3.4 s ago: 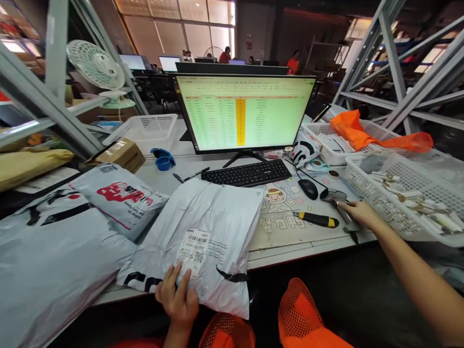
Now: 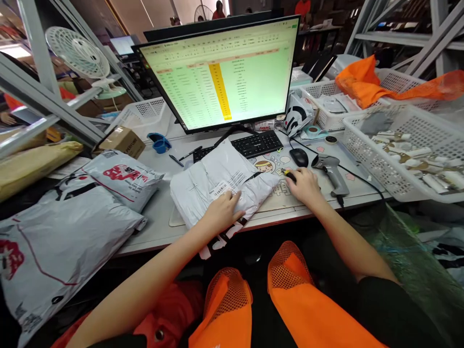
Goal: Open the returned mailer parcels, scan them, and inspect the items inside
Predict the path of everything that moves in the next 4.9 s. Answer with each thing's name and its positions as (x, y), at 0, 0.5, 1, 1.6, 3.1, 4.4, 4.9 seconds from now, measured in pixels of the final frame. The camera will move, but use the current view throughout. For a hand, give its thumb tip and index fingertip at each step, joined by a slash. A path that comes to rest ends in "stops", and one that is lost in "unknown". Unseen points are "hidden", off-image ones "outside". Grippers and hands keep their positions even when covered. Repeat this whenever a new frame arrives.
grey plastic mailer with shipping label: (221, 189) (220, 209) (212, 233) (223, 255) (247, 233) (233, 207) (218, 201)
black and yellow utility knife: (291, 177) (302, 183) stops
yellow Sbeauty bag: hidden hidden hidden (241, 255) (276, 234) hidden hidden
left hand: (243, 212)/(240, 194) (219, 191)/(214, 199) (204, 198)/(190, 209) (239, 233)/(241, 228) (253, 249)/(247, 248) (186, 237)/(181, 256) (171, 215)/(156, 198)
right hand: (286, 178)/(287, 172) (230, 176)/(239, 183) (255, 197)/(262, 206) (238, 234)/(245, 233) (249, 212)/(247, 199) unknown

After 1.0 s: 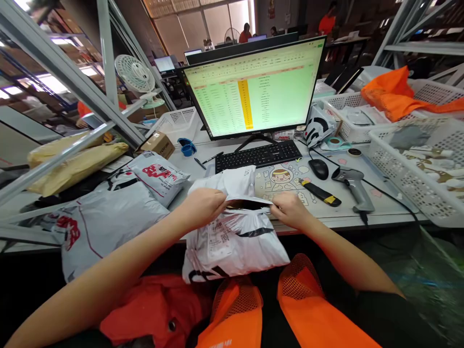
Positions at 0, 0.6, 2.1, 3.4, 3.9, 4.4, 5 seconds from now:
grey plastic mailer with shipping label: (231, 232) (241, 255) (264, 237) (250, 211) (238, 203) (222, 194) (233, 192)
yellow Sbeauty bag: hidden (258, 257) (292, 241) hidden hidden (190, 245) (196, 249)
left hand: (226, 199)/(213, 208) (257, 235)/(259, 231) (271, 251)/(265, 250) (206, 234)/(200, 251) (196, 211)/(184, 195) (146, 235)/(174, 219) (154, 245)/(151, 235)
right hand: (273, 203)/(279, 213) (255, 236)/(261, 237) (266, 217)/(264, 204) unknown

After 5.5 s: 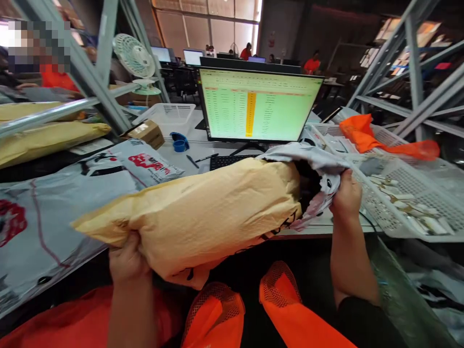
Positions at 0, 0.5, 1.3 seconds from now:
grey plastic mailer with shipping label: (315, 176) (306, 195) (303, 142)
yellow Sbeauty bag: (207, 217) (209, 208) (215, 186)
right hand: (346, 169)/(330, 183) (340, 169)/(316, 167) (268, 179)/(285, 145)

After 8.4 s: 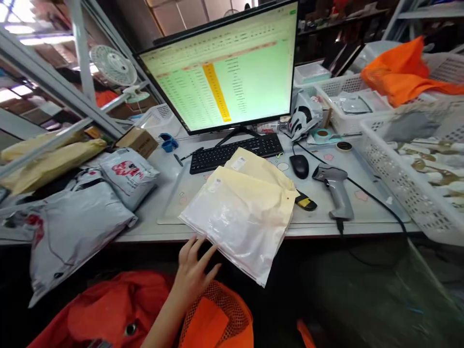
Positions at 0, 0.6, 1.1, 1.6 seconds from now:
grey handheld barcode scanner: (334, 188) (334, 188) (331, 187) (240, 189)
white and pale yellow garment pouch: (239, 220) (188, 242) (167, 241) (164, 242)
left hand: (212, 258)/(215, 244) (157, 213)/(173, 213) (147, 214)/(161, 214) (146, 212)/(157, 216)

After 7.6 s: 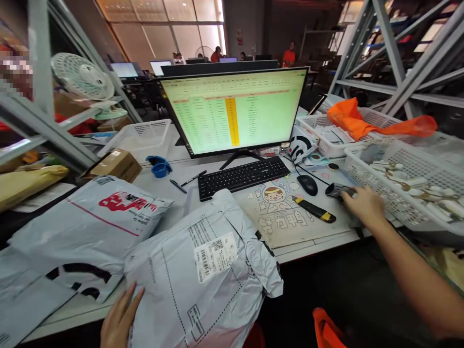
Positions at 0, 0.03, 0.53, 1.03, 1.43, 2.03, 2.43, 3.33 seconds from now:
black and yellow utility knife: (315, 210) (315, 210) (304, 201) (293, 193) (313, 205) (228, 321) (336, 201) (346, 238)
large grey mailer with red print: hidden hidden hidden (207, 273) (212, 258) (211, 259) (205, 261) (221, 266)
right hand: (336, 191)/(341, 191) (332, 188)/(337, 186) (269, 180)/(269, 172) (288, 200)/(291, 192) (314, 215)/(312, 203) (237, 321)/(238, 305) (339, 209)/(338, 200) (254, 302)/(258, 308)

